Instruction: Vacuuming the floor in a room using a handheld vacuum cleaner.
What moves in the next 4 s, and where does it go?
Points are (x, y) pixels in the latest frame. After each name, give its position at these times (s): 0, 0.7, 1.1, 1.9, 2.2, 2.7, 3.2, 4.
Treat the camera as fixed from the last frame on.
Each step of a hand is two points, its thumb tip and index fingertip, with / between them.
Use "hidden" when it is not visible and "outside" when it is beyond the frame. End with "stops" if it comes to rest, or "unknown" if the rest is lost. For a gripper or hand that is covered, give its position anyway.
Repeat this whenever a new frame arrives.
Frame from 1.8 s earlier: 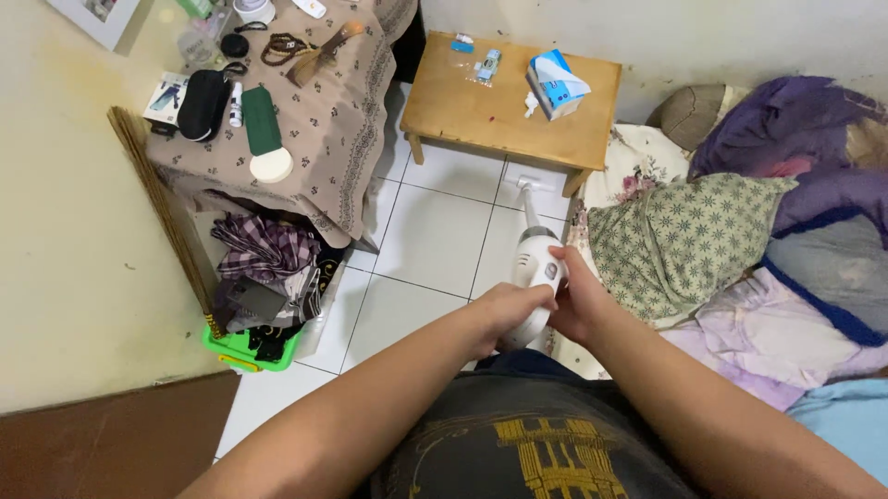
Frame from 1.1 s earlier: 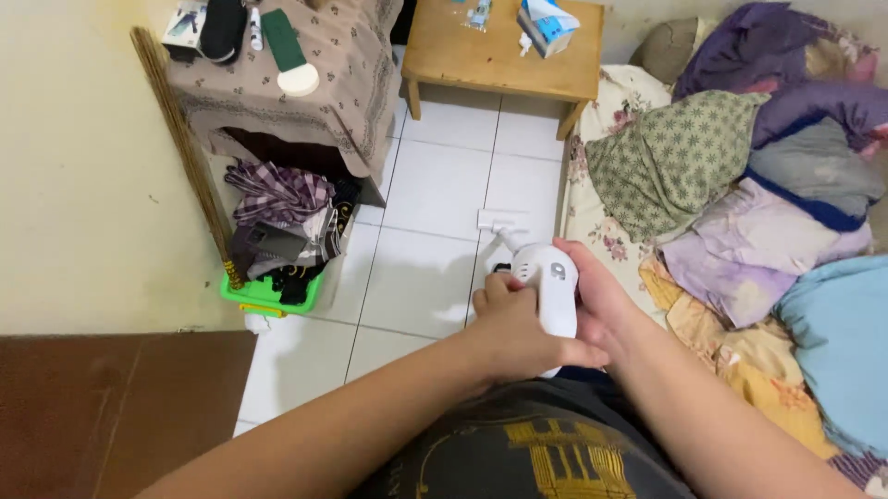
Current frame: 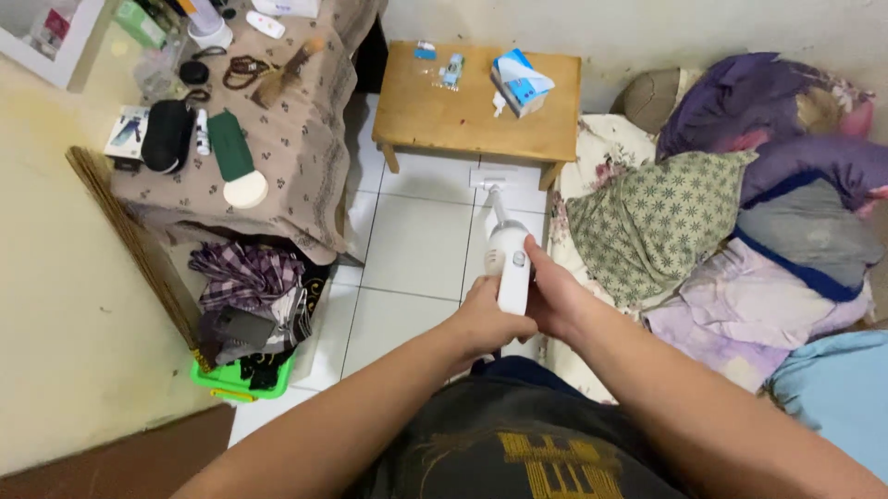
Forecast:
white handheld vacuum cleaner: (508, 251) (418, 373) (362, 474) (460, 267) (478, 244) (422, 346) outside (428, 298)
left hand: (530, 328)/(526, 304) (429, 490)/(439, 442) outside (482, 338)/(461, 283) (496, 309)/(477, 261) (434, 464)/(455, 359) outside (458, 366)/(443, 362)
right hand: (528, 238)/(488, 261) (421, 364)/(420, 375) (392, 436)/(364, 462) (470, 269)/(449, 281) (483, 248)/(461, 263) (455, 329)/(424, 347) (386, 467)/outside (442, 290)/(425, 312)

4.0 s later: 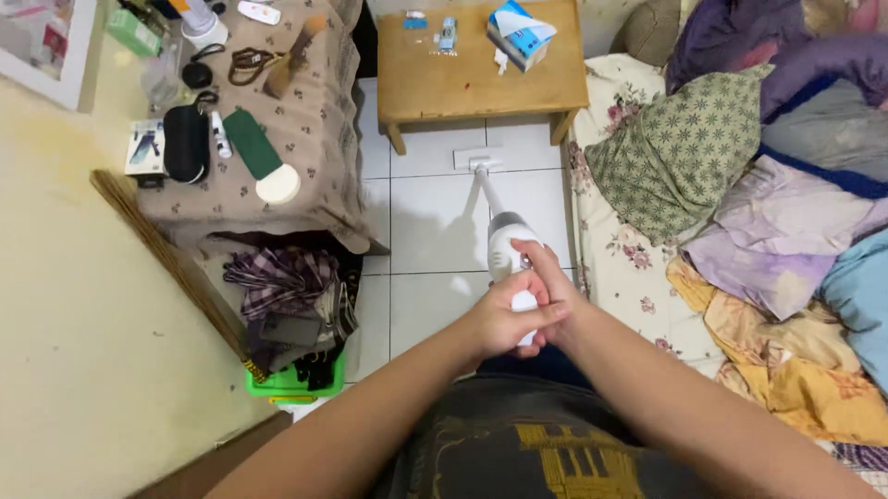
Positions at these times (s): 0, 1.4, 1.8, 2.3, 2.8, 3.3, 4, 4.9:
white handheld vacuum cleaner: (511, 248) (389, 466) (418, 371) (474, 199) (469, 210) (391, 368) (397, 389) (469, 183)
left hand: (563, 307)/(542, 308) outside (464, 446)/(456, 446) (520, 246)/(512, 252) (504, 254)/(498, 263) (416, 407)/(424, 419) (439, 457)/(435, 453) (506, 228)/(492, 232)
right hand: (521, 240)/(501, 268) (433, 429)/(402, 471) (444, 356)/(419, 401) (490, 194)/(466, 235) (480, 205)/(460, 246) (416, 342)/(408, 376) (428, 366)/(398, 405) (479, 178)/(468, 202)

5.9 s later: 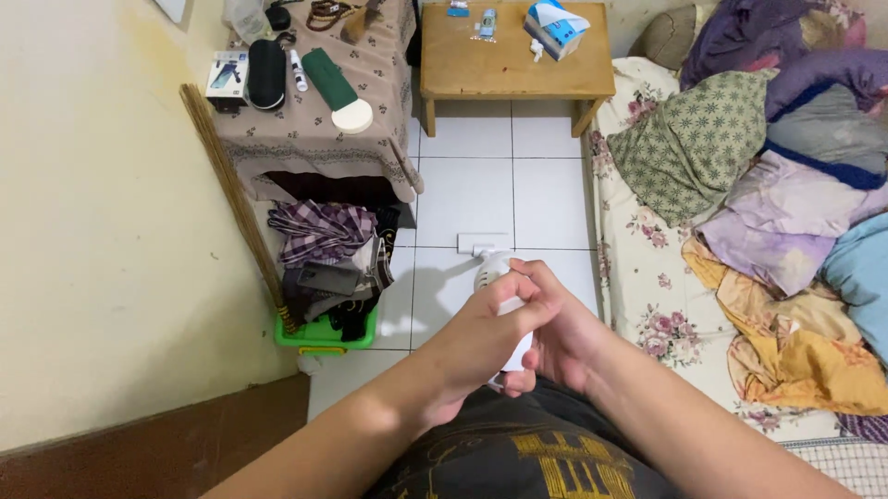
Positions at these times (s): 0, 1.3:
white handheld vacuum cleaner: (497, 276) (532, 122)
left hand: (556, 297)/(550, 311) (578, 147)/(565, 155)
right hand: (521, 263)/(497, 297) (541, 118)/(522, 159)

